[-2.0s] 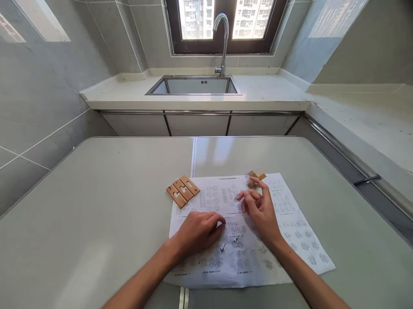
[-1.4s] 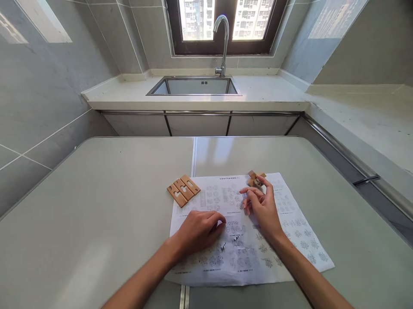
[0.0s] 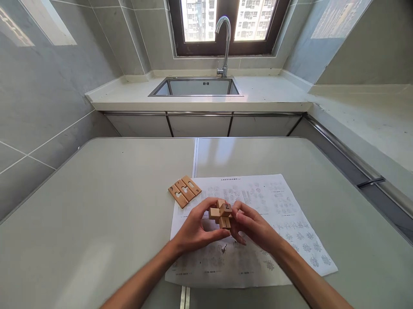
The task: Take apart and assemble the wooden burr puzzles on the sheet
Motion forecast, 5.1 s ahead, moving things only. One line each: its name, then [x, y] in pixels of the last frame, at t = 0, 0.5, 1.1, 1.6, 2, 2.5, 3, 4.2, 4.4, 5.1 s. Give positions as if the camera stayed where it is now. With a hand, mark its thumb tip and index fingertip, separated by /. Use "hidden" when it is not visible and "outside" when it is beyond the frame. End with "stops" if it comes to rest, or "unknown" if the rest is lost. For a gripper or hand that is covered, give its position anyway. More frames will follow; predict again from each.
light notched wooden block: [225, 221] [222, 232] [221, 234] [221, 232] [216, 223] [212, 215] [216, 217] [211, 215] [209, 217] [212, 218]
light notched wooden block: [217, 213] [227, 224] [225, 225] [224, 221] [226, 219] [223, 211] [223, 217] [221, 218] stops
light notched wooden block: [225, 209] [219, 218] [217, 220] [217, 216] [214, 210] [212, 203] [215, 205] [228, 202] [227, 206] [225, 211]
left hand: [231, 233]/[227, 207] [234, 250]/[229, 218] [237, 253]/[223, 214] [236, 248]/[221, 214] [232, 240]/[219, 206] [221, 224]/[215, 199] [228, 229]/[219, 202] [224, 229]/[211, 206] [220, 229]/[209, 210] [221, 228]/[212, 209]
right hand: [236, 213]/[236, 219] [225, 230]/[221, 240] [225, 226]/[218, 223] [224, 225]/[221, 219] [230, 221]/[215, 203] [226, 215]/[217, 200] [221, 221]/[212, 201] [233, 208]/[235, 213] [231, 211]/[231, 211] [230, 215]/[231, 219]

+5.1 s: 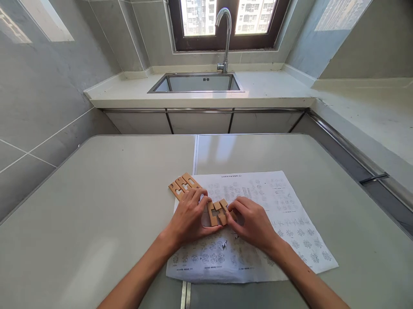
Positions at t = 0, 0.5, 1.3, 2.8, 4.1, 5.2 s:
light notched wooden block: [212, 215] [212, 217] [211, 221] [203, 179] [199, 179] [199, 179]
light notched wooden block: [220, 213] [219, 214] [217, 218] [208, 178] [204, 177] [204, 177]
light notched wooden block: [225, 208] [223, 209] [222, 214] [212, 176] [209, 175] [209, 175]
left hand: [221, 225]/[212, 206] [222, 227]/[219, 204] [224, 228]/[221, 206] [214, 182]/[208, 171] [175, 187]/[177, 179] [186, 196]/[184, 180]
right hand: [230, 212]/[231, 216] [227, 214]/[228, 218] [226, 216]/[226, 222] [227, 210]/[222, 208] [227, 212]/[223, 215] [227, 211]/[222, 213]

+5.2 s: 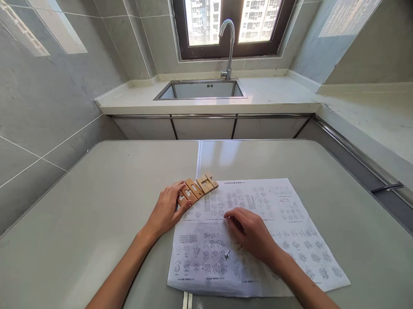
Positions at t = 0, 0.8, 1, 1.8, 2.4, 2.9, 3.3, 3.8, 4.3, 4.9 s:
flat brown slotted wooden piece: [182, 199] [182, 199] [182, 199] [182, 199] [181, 200] [186, 200] [192, 223] [225, 236] [229, 218] [216, 209]
flat brown slotted wooden piece: [188, 194] [188, 194] [188, 194] [188, 194] [187, 194] [191, 195] [199, 218] [232, 235] [241, 219] [232, 213]
flat brown slotted wooden piece: [195, 189] [195, 189] [195, 189] [195, 189] [195, 189] [196, 190] [200, 208] [233, 225] [243, 214] [250, 206]
left hand: [189, 202]/[187, 185] [189, 202]/[188, 185] [190, 202]/[188, 186] [190, 202]/[188, 186] [194, 206]/[189, 185] [202, 198]/[194, 182] [205, 218]/[199, 196] [235, 243]/[236, 210] [231, 220]/[229, 206] [214, 209]/[209, 207]
right hand: [231, 219]/[226, 221] [230, 219]/[225, 221] [230, 219]/[225, 221] [230, 219]/[225, 221] [230, 219]/[226, 221] [230, 219]/[226, 221] [231, 218]/[227, 222] [236, 212]/[232, 212] [241, 205]/[241, 203] [249, 203]/[251, 194]

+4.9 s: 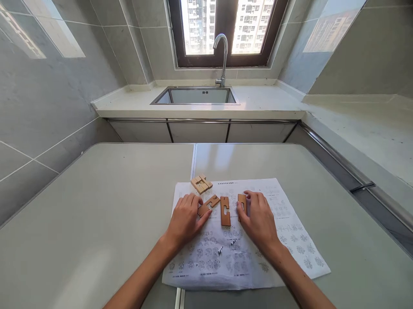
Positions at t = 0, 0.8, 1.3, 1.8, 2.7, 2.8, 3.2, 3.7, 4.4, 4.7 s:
flat brown slotted wooden piece: [208, 206] [214, 201] [222, 209] [220, 209] [219, 212] [219, 212] [220, 210] [227, 210] [220, 200] [220, 199]
flat brown slotted wooden piece: [242, 206] [239, 199] [236, 204] [232, 202] [229, 207] [229, 207] [233, 203] [225, 208] [216, 206] [216, 206]
left hand: [208, 209]/[203, 207] [212, 207]/[211, 214] [218, 214]/[221, 222] [218, 215]/[221, 222] [219, 216]/[222, 224] [219, 215]/[223, 224] [219, 214]/[220, 225] [219, 215]/[219, 225] [213, 207]/[215, 215] [213, 206]/[216, 213]
right hand: [240, 202]/[243, 194] [237, 199]/[233, 196] [240, 197]/[224, 204] [230, 210]/[227, 190] [227, 214]/[225, 193] [226, 215]/[225, 193] [232, 208]/[229, 190] [226, 218]/[222, 196] [224, 221]/[219, 202] [224, 221]/[218, 210]

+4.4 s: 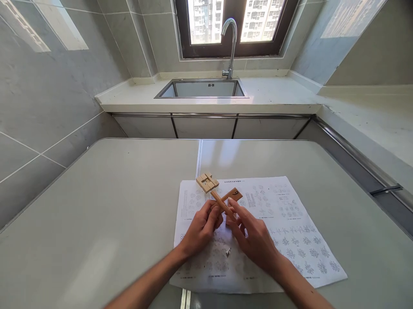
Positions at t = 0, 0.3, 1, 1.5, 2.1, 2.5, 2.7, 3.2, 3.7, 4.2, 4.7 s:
flat brown slotted wooden piece: [228, 199] [227, 199] [217, 191] [218, 191] [217, 192] [219, 196] [225, 204] [231, 205] [239, 208] [261, 189] [275, 188]
flat brown slotted wooden piece: [231, 209] [231, 209] [231, 212] [234, 208] [236, 207] [239, 209] [234, 217] [233, 219] [238, 219] [259, 191] [275, 192]
flat brown slotted wooden piece: [223, 205] [223, 205] [213, 195] [216, 200] [217, 202] [218, 205] [220, 210] [226, 212] [233, 211] [257, 187] [272, 186]
left hand: [220, 206]/[222, 214] [220, 206]/[223, 212] [213, 199]/[214, 210] [216, 202]/[218, 210] [220, 205]/[222, 204] [224, 209]/[225, 208] [227, 215]/[226, 217] [228, 220]/[230, 234] [232, 224]/[232, 239] [232, 224]/[236, 228] [231, 226]/[235, 231]
right hand: [231, 222]/[227, 201] [231, 221]/[225, 210] [226, 221]/[231, 195] [231, 218]/[237, 193] [237, 220]/[232, 193] [238, 220]/[234, 192] [234, 226]/[229, 196] [233, 226]/[225, 200] [238, 225]/[235, 196] [261, 191]/[260, 183] [269, 187]/[276, 186]

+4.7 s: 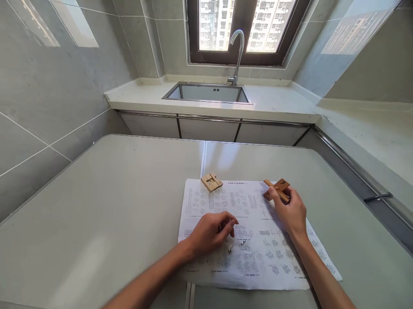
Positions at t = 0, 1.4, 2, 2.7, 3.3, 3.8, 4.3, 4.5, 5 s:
light notched wooden block: [207, 184] [207, 184] [212, 186] [231, 211] [214, 196] [223, 194] [220, 194] [227, 203] [232, 212]
light notched wooden block: [212, 182] [212, 182] [217, 185] [240, 211] [239, 206] [239, 206] [239, 206] [239, 206] hidden
light notched wooden block: [216, 179] [216, 179] [222, 184] [246, 208] [240, 205] [242, 205] [252, 194] [247, 196] [235, 209]
left hand: [235, 223]/[239, 228] [220, 193]/[212, 176] [225, 193]/[217, 172] [251, 231]/[243, 195] [215, 190]/[222, 187] [222, 196]/[229, 196] [223, 198]/[226, 191] [230, 208]/[227, 190] [236, 222]/[233, 197]
right hand: [272, 188]/[277, 188] [241, 211]/[236, 210] [244, 208]/[237, 207] [242, 211]/[239, 219] [241, 210]/[241, 216] [242, 208]/[242, 213] [250, 199]/[246, 196] [246, 204]/[245, 200] [238, 213]/[239, 211]

